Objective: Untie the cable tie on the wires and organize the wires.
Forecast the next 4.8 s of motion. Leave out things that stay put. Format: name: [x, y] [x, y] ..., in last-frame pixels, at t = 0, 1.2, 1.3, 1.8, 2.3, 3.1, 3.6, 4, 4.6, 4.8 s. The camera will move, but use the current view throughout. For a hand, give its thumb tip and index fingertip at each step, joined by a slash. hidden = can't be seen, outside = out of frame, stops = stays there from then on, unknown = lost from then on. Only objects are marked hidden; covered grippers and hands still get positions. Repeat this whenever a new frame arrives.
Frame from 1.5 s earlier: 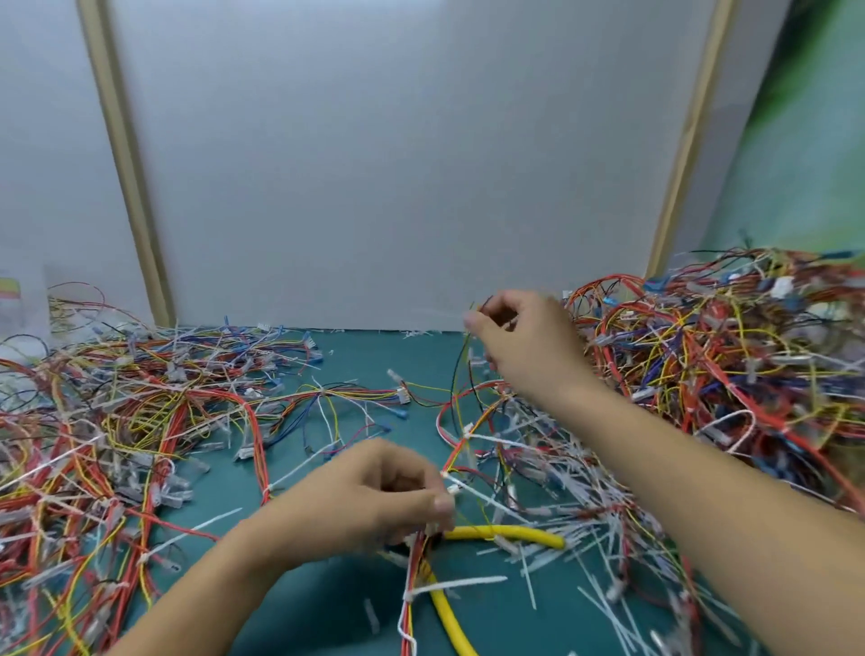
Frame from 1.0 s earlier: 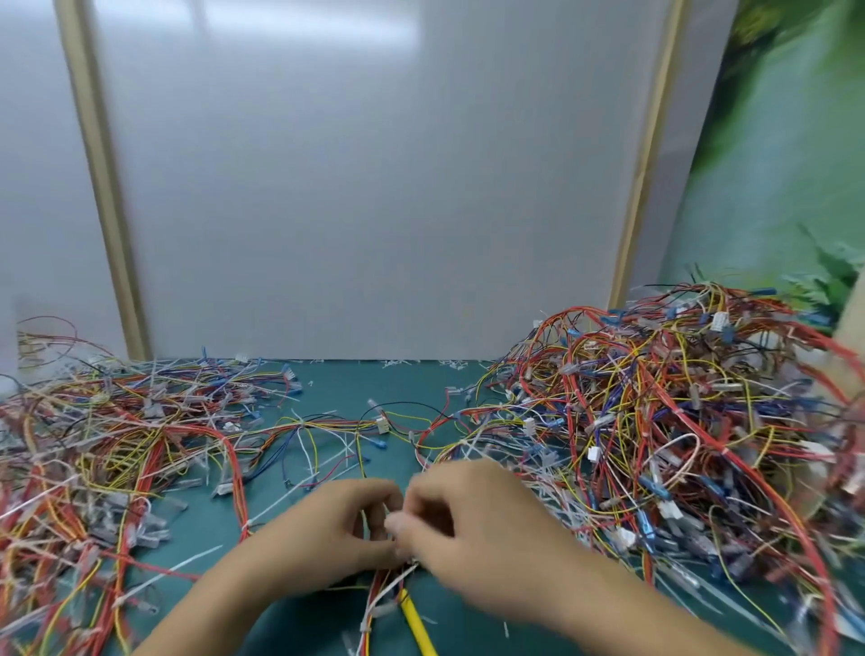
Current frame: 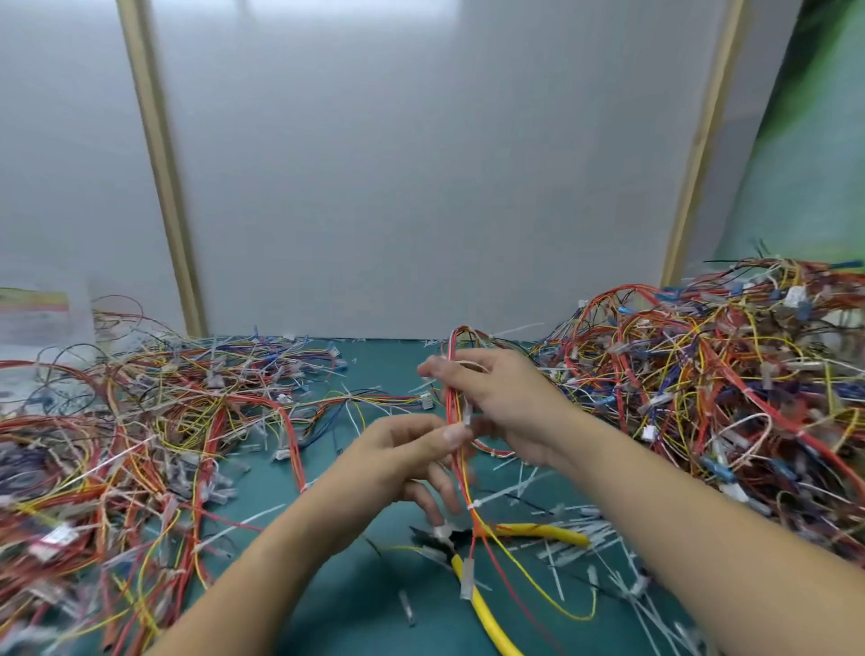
red, yellow and black wire bundle with white cable ties: [454, 392] [437, 410] [438, 406] [386, 380] [443, 403] [452, 416] [427, 457] [468, 461] [469, 469] [444, 487]
left hand: [465, 428]/[462, 458] [459, 454]/[446, 412] [460, 462]/[448, 409] [400, 410]/[389, 371] [454, 442]/[463, 399] [445, 477]/[473, 437] [418, 405]/[438, 419] [480, 448]/[473, 461] [456, 412]/[442, 459] [455, 414]/[447, 456]
right hand: [423, 359]/[421, 375] [489, 446]/[498, 462] [488, 444]/[497, 461] [472, 465]/[469, 473] [485, 458]/[477, 454] [467, 485]/[498, 507] [473, 570]/[515, 571] [481, 445]/[508, 509] [486, 458]/[524, 525] [454, 513]/[502, 578]

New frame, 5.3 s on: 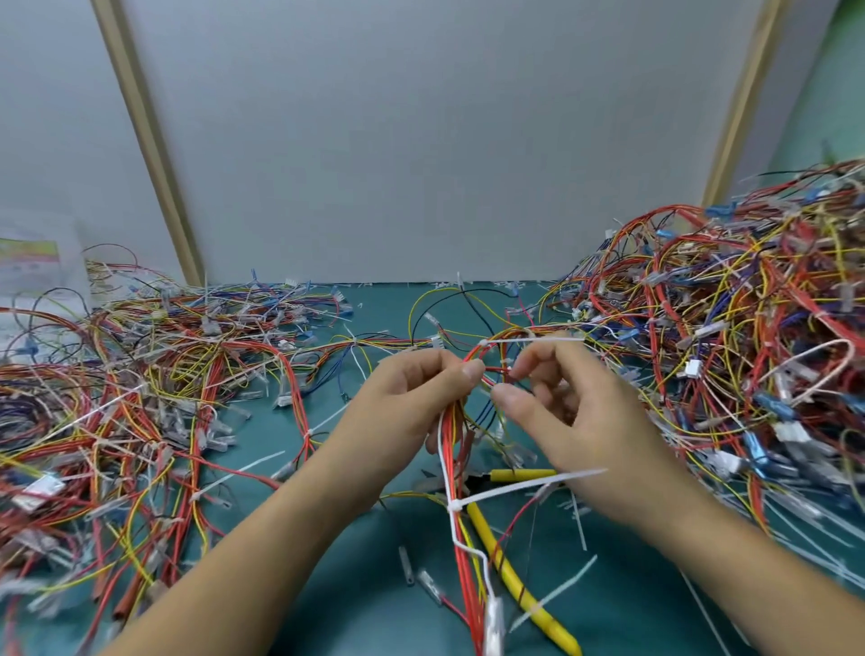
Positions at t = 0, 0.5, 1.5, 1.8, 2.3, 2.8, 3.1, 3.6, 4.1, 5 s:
red, yellow and black wire bundle with white cable ties: [451, 413] [417, 415] [472, 356] [471, 355] [488, 365] [553, 234] [469, 177] [473, 279] [477, 258] [450, 330]
left hand: [480, 363]/[462, 401] [450, 357]/[444, 384] [495, 385]/[485, 392] [494, 377]/[473, 399] [385, 322]/[408, 291] [388, 232]/[412, 261] [516, 356]/[508, 376] [481, 198]/[485, 219] [493, 347]/[510, 393] [441, 311]/[442, 367]
right hand: [495, 378]/[516, 391] [530, 365]/[558, 420] [517, 363]/[507, 408] [513, 366]/[511, 413] [592, 312]/[575, 327] [712, 95]/[703, 130] [580, 85]/[565, 120] [489, 352]/[480, 388] [506, 252]/[504, 299] [512, 373]/[499, 399]

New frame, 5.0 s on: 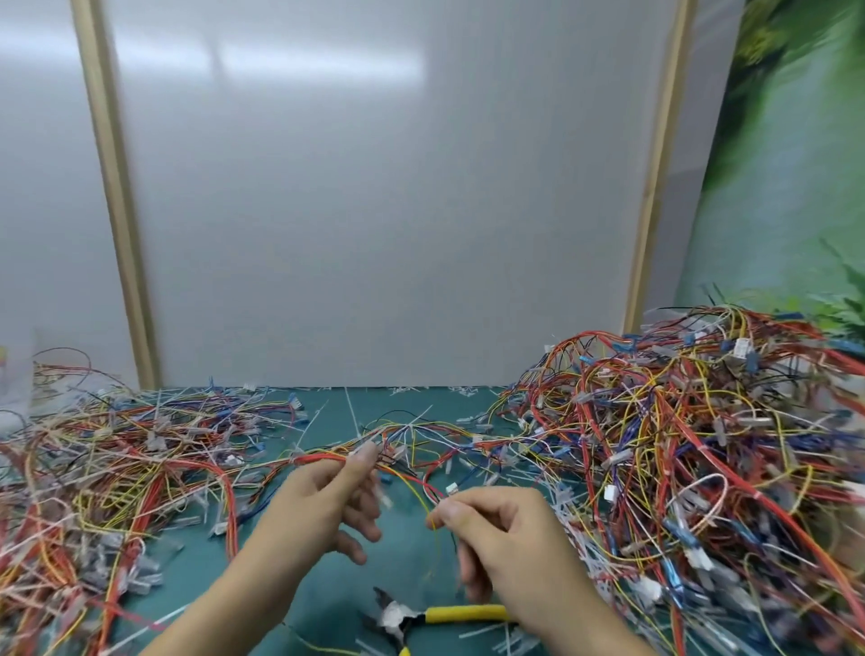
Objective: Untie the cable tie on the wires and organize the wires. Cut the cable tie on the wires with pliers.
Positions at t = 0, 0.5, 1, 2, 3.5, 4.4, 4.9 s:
red, yellow and black wire bundle with white cable ties: [385, 463] [358, 468] [305, 464] [361, 446] [368, 448] stops
yellow-handled cutting pliers: [430, 625] [430, 625] [430, 625] [434, 551] stops
left hand: [376, 446]/[380, 496] [381, 474]/[381, 500] [284, 447]/[286, 462] [376, 494]/[373, 442] [376, 497]/[382, 439] stops
right hand: [442, 506]/[429, 534] [428, 530]/[414, 550] outside/[442, 623] [432, 530]/[410, 573] [425, 524]/[414, 581] [430, 530]/[423, 581] [432, 535]/[423, 584]

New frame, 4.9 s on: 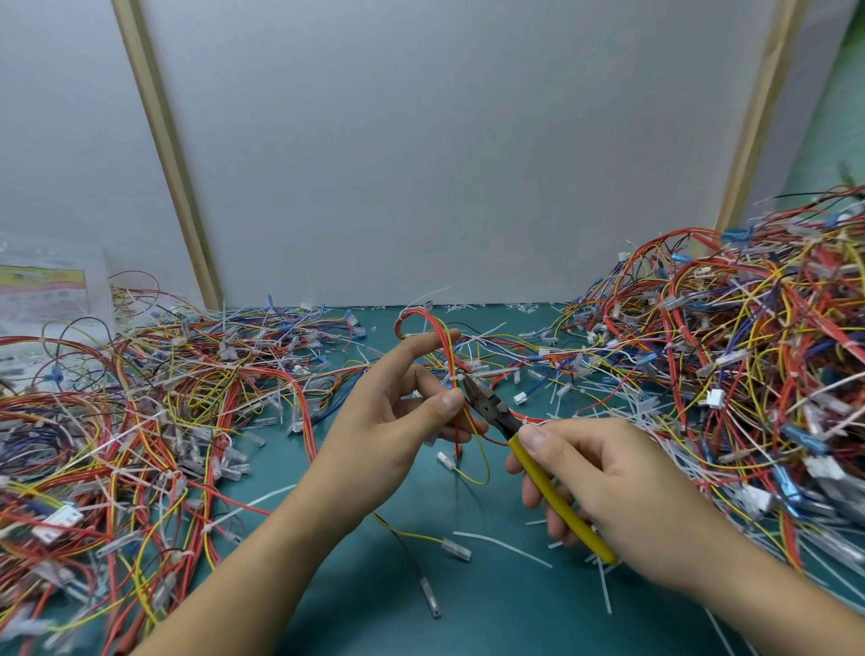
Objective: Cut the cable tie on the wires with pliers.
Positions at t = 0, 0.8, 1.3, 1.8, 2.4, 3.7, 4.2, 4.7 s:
red, yellow and black wire bundle with white cable ties: [445, 345] [445, 344] [429, 352] [494, 402] [517, 424] [498, 409] [464, 399] [470, 400]
yellow-handled cutting pliers: [524, 449] [522, 452] [541, 434] [573, 388] [564, 391] [579, 387] [534, 437] [531, 440]
left hand: [459, 394]/[461, 339] [456, 396]/[459, 341] [448, 382]/[442, 350] [499, 439]/[517, 417] [520, 409]/[515, 444] [511, 426]/[516, 382] [473, 392]/[473, 324] [481, 403]/[480, 331]
right hand: [526, 428]/[512, 478] [525, 423]/[508, 480] [537, 396]/[515, 451] [553, 414]/[533, 417] [529, 426]/[524, 422] [538, 401]/[535, 415] [518, 419]/[506, 456] [518, 423]/[498, 457]

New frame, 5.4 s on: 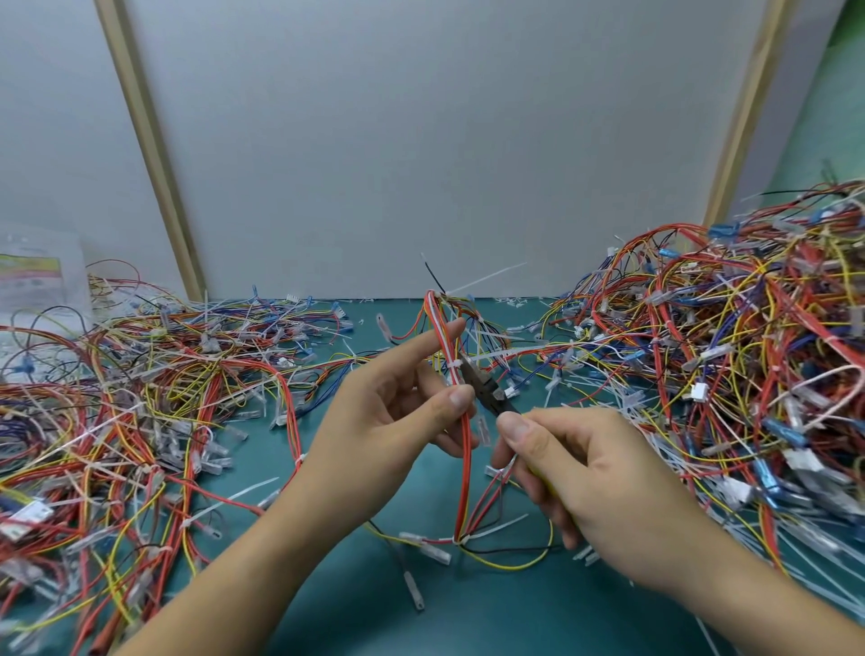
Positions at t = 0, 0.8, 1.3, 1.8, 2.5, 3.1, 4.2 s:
red, yellow and black wire bundle with white cable ties: [457, 392] [526, 451] [509, 439] [480, 441] [465, 408] [479, 451] [449, 399]
yellow-handled cutting pliers: [518, 433] [570, 383] [569, 385] [514, 424] [531, 421] [526, 417] [518, 439]
left hand: [466, 396]/[468, 324] [519, 498]/[544, 458] [474, 390]/[476, 443] [482, 400]/[490, 414] [454, 377]/[474, 347] [487, 441]/[489, 421] [440, 371]/[449, 325]
right hand: [505, 419]/[499, 472] [545, 391]/[529, 419] [530, 399]/[512, 402] [493, 454]/[491, 477] [522, 408]/[494, 445] [499, 438]/[498, 450] [508, 421]/[499, 454]

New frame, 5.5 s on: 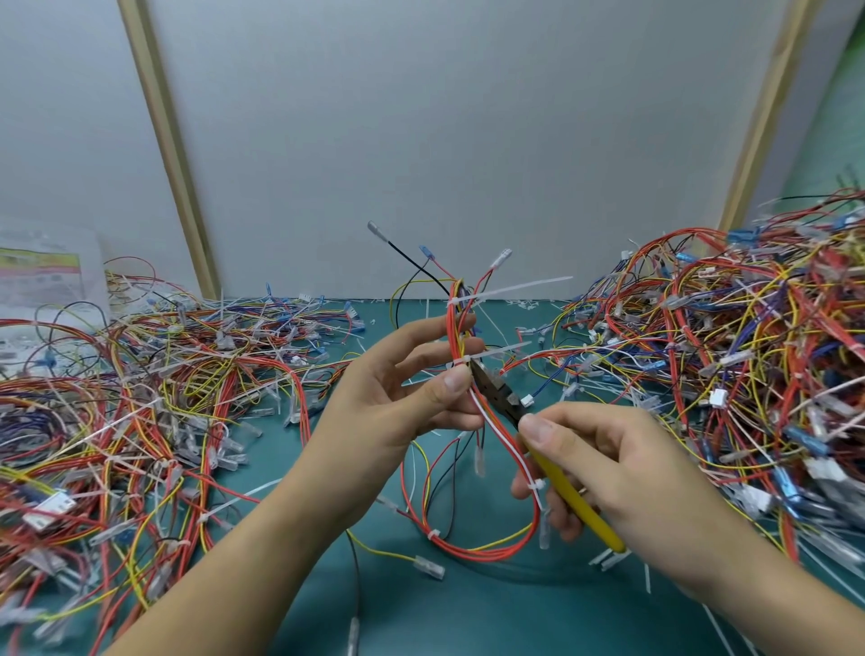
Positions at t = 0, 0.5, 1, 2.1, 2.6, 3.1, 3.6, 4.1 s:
red, yellow and black wire bundle with white cable ties: [469, 399] [470, 399] [471, 399] [469, 399] [471, 398] [472, 399] [475, 401] [515, 443]
yellow-handled cutting pliers: [534, 444] [535, 444] [536, 444] [533, 446] [531, 447] [529, 447] [537, 451] [565, 400]
left hand: [461, 376]/[474, 331] [467, 379]/[476, 330] [465, 380]/[477, 334] [464, 382]/[474, 335] [465, 383]/[475, 334] [467, 380]/[475, 332] [470, 384]/[480, 339] [541, 488]/[509, 449]
right hand: [528, 422]/[514, 458] [528, 422]/[515, 458] [526, 421]/[526, 465] [522, 427]/[515, 464] [521, 426]/[514, 465] [524, 424]/[512, 465] [521, 405]/[535, 474] [534, 415]/[523, 445]

